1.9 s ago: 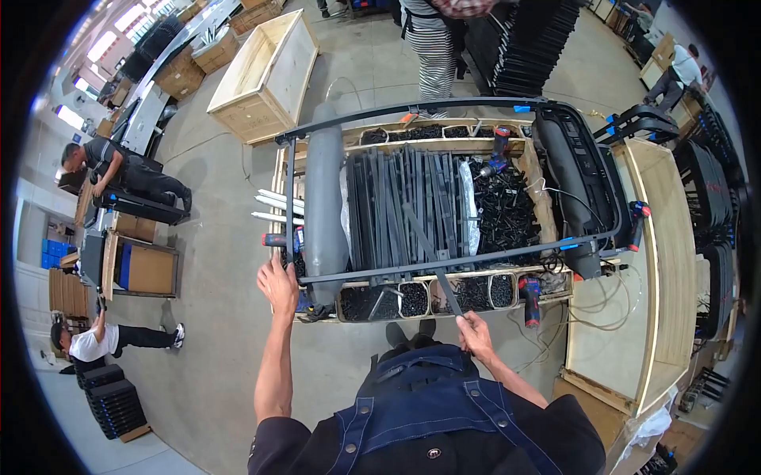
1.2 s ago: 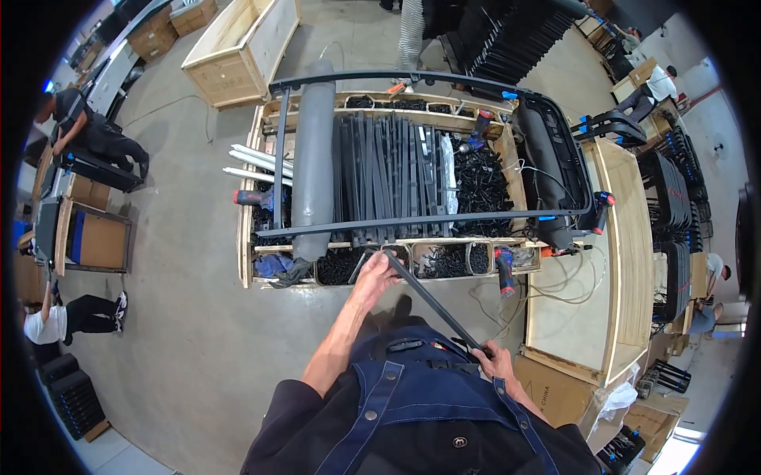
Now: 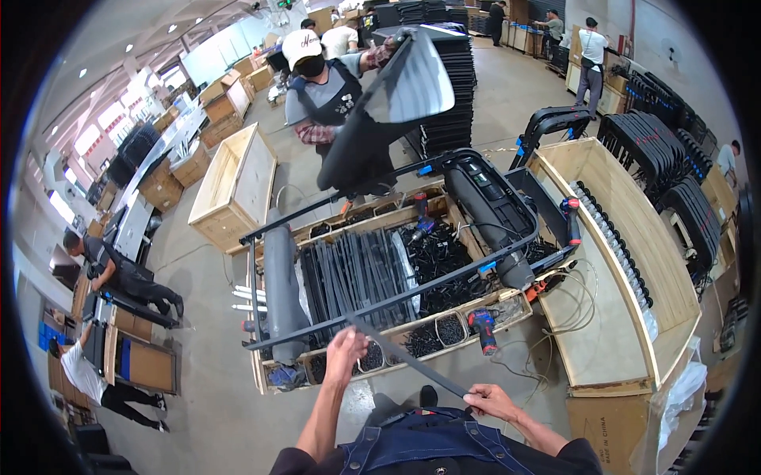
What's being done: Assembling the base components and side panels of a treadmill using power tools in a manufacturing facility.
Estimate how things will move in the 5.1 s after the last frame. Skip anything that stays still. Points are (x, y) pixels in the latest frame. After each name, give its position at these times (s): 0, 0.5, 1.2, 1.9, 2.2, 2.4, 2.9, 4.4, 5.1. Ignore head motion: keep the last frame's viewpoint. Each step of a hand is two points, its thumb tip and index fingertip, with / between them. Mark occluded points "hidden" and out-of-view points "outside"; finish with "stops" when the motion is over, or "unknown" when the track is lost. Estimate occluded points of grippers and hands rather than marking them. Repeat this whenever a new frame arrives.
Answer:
flat black metal bar: (410, 361) (371, 278) (351, 258) (359, 270) (358, 284) hidden hidden hidden hidden
treadmill deck with black belt: (386, 107) (386, 107) (350, 236) (341, 230) (348, 227) (351, 238) (353, 260) (360, 258) (379, 249)
left hand: (351, 333)/(356, 328) (328, 285)/(316, 269) (350, 304)/(352, 300) (239, 248)/(263, 246) (254, 265)/(262, 268) (270, 295)/(275, 294) (289, 331)/(299, 335) (249, 326)/(250, 316) (443, 279)/(437, 255)
right hand: (466, 399)/(469, 405) (423, 361)/(422, 335) (357, 273)/(363, 261) (358, 278)/(363, 263) (374, 277)/(379, 265) (478, 223)/(474, 224) (506, 230)/(509, 247) (496, 273)/(487, 235) (484, 270)/(489, 232)

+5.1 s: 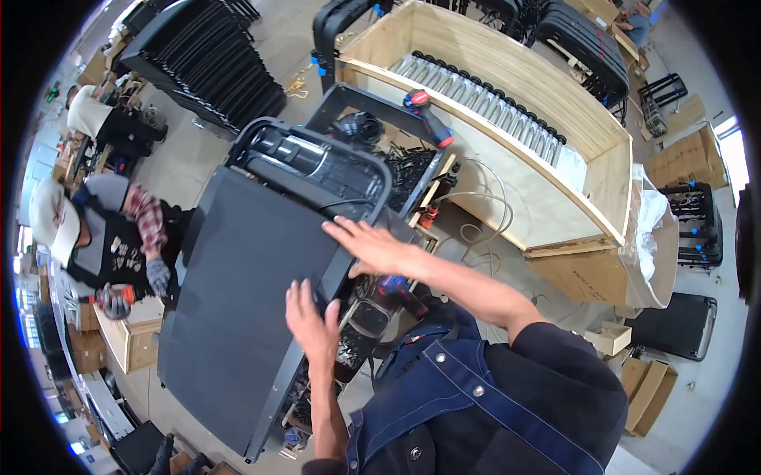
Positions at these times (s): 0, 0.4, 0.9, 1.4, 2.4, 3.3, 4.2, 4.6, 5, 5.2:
treadmill deck with black belt: (247, 303) (245, 306) (261, 296) (239, 320) (239, 320) (239, 320) (239, 320) (239, 320) (239, 322) (248, 321)
black pneumatic screwdriver: (448, 180) (454, 176) (462, 177) (548, 122) (438, 324) (280, 372) (270, 382) (238, 400) (234, 408) (247, 406)
black bolt: hidden hidden hidden hidden hidden (314, 396) (291, 378) hidden hidden hidden
left hand: (320, 314)/(295, 297) (345, 289)/(315, 264) (356, 281)/(322, 255) (358, 341)/(344, 336) (315, 395)/(314, 392) (317, 409)/(313, 400) (286, 386)/(288, 374) (280, 385)/(293, 370) (262, 402)/(265, 392) (261, 400)/(264, 391)
right hand: (357, 270)/(332, 225) (459, 196)/(461, 188) (450, 187)/(452, 182) (558, 115)/(536, 109) (410, 342)/(398, 296) (268, 364)/(250, 344) (259, 383)/(243, 352) (250, 403)/(228, 396) (251, 415)/(229, 403) (262, 410)/(237, 403)

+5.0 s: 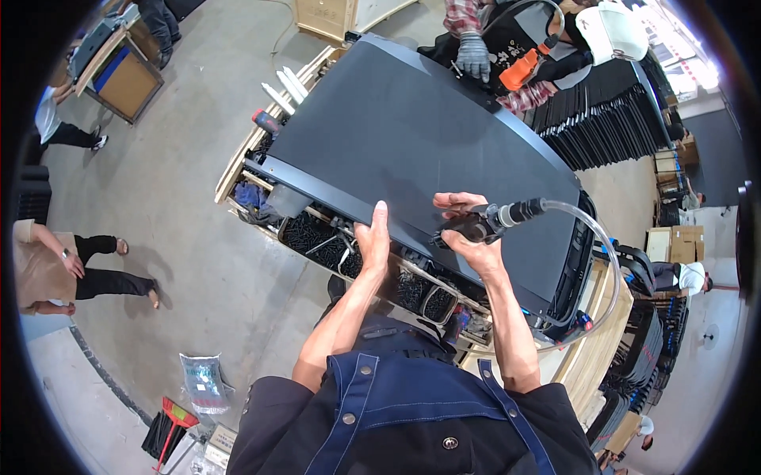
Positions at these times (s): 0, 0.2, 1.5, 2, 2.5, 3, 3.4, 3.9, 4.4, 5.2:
black pneumatic screwdriver: (478, 224) (479, 244) (478, 239) (478, 239) (478, 239) (478, 239) (492, 233) (483, 228) (479, 234) (474, 232)
silver L-shaped socket wrench: (325, 243) (325, 243) (333, 280) (354, 328) (410, 309) (412, 301) (410, 290) (413, 275) (417, 275) (421, 275)
left hand: (380, 204)/(379, 201) (387, 205)/(382, 201) (338, 267)/(342, 248) (371, 294)/(372, 292) (414, 315)/(419, 305) (430, 311)/(421, 301) (416, 248)/(418, 254) (426, 240)/(423, 243) stops
right hand: (444, 232)/(454, 199) (440, 243)/(454, 210) (367, 267)/(366, 265) (392, 289)/(384, 284) (437, 313)/(428, 305) (435, 303)/(429, 299) (463, 253)/(473, 195) (454, 239)/(467, 202) (459, 244)/(473, 212) (451, 247)/(467, 203)

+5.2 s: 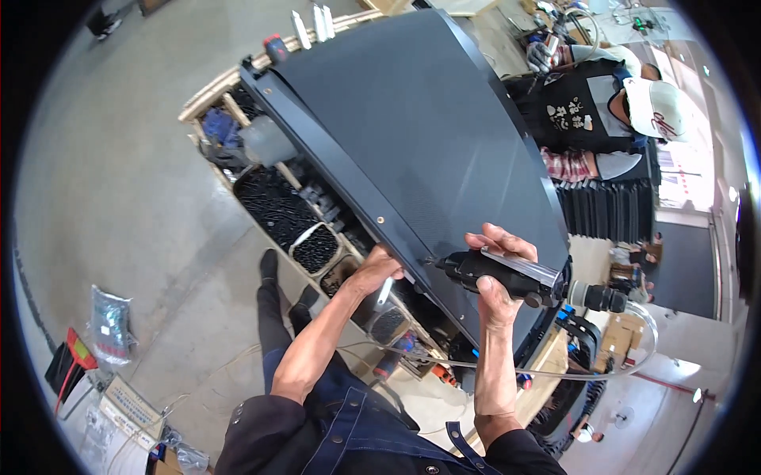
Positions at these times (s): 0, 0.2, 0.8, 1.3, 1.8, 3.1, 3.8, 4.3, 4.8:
black pneumatic screwdriver: (509, 277) (505, 285) (517, 304) (457, 438) (474, 419) (465, 390) stops
orange pneumatic screwdriver: hidden hidden hidden hidden (460, 381) (434, 378) (447, 418) (476, 438) (499, 440)
silver L-shaped socket wrench: (386, 289) (401, 269) (295, 217) (288, 211) (281, 206) stops
handful of small black screws: hidden hidden hidden hidden hidden hidden (348, 291) (351, 290) (377, 314)
left hand: (411, 256)/(410, 256) (400, 261)/(400, 262) (337, 238)/(336, 231) (385, 236)/(389, 243) (329, 304)/(323, 309) (333, 298)/(329, 289) (348, 295)/(354, 287) (355, 285)/(361, 286) (383, 311)/(385, 314)
right hand: (480, 287)/(510, 239) (481, 274)/(512, 241) (517, 292)/(532, 282) (473, 428)/(467, 430) (469, 413)/(473, 417) (427, 371)/(433, 368) (447, 420)/(447, 413) (481, 445)/(481, 432) (512, 440)/(517, 425)

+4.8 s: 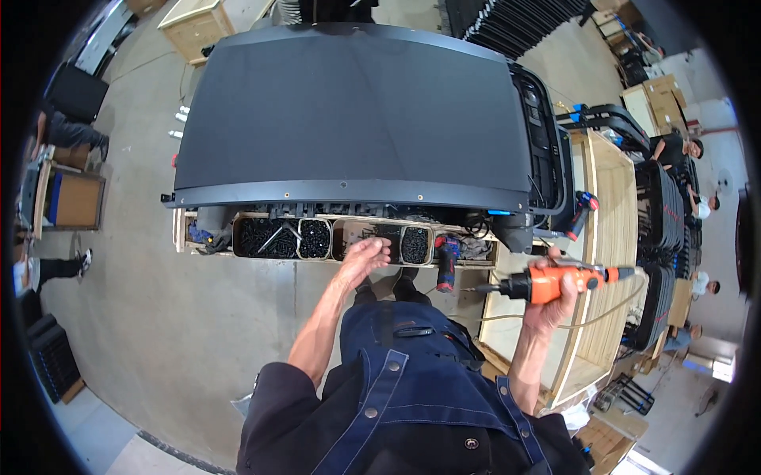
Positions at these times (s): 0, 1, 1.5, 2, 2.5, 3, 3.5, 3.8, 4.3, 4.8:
orange pneumatic screwdriver: (555, 284) (571, 254) (558, 199) (550, 183) (547, 189) (559, 196) (559, 224) (534, 216) (456, 192) (457, 182)
handful of small black screws: (380, 248) (492, 251) (505, 225) (480, 243) (483, 251) (473, 240) (465, 238) (439, 228) (423, 221) (416, 241)
left hand: (380, 243)/(388, 243) (495, 246)/(494, 244) (502, 202)/(509, 216) (481, 233)/(487, 234) (483, 241)/(487, 243) (471, 231)/(475, 233) (456, 230)/(463, 233) (428, 213)/(437, 218) (416, 199)/(428, 209) (412, 231)/(424, 237)
right hand: (566, 277)/(566, 256) (577, 243)/(582, 232) (552, 197)/(563, 174) (546, 192)/(547, 171) (538, 195)/(541, 176) (553, 198)/(561, 174) (563, 221)/(572, 198) (527, 212)/(543, 187) (421, 193)/(425, 164) (418, 189)/(422, 164)

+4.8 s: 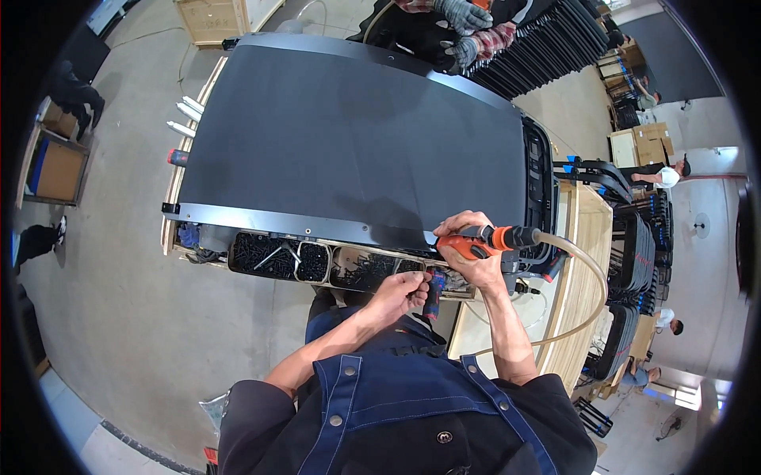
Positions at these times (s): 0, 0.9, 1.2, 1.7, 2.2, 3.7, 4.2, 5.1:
orange pneumatic screwdriver: (473, 242) (481, 242) (427, 238) (308, 219) (317, 213) (290, 195) (289, 200) (347, 211)
handful of small black screws: (421, 283) (376, 257) (347, 245) (321, 252) (306, 265) hidden hidden (270, 267)
left hand: (420, 273)/(428, 279) (365, 252)/(378, 252) (333, 236)/(347, 238) (314, 243)/(322, 248) (297, 252)/(314, 253) (319, 207)/(269, 192) (319, 203)/(265, 197) (256, 266)/(265, 257)
right hand: (441, 246)/(451, 228) (465, 246)/(480, 209) (397, 239)/(421, 204) (285, 236)/(273, 207) (287, 230)/(282, 200) (277, 234)/(268, 199) (282, 242)/(267, 214) (326, 225)/(329, 175)

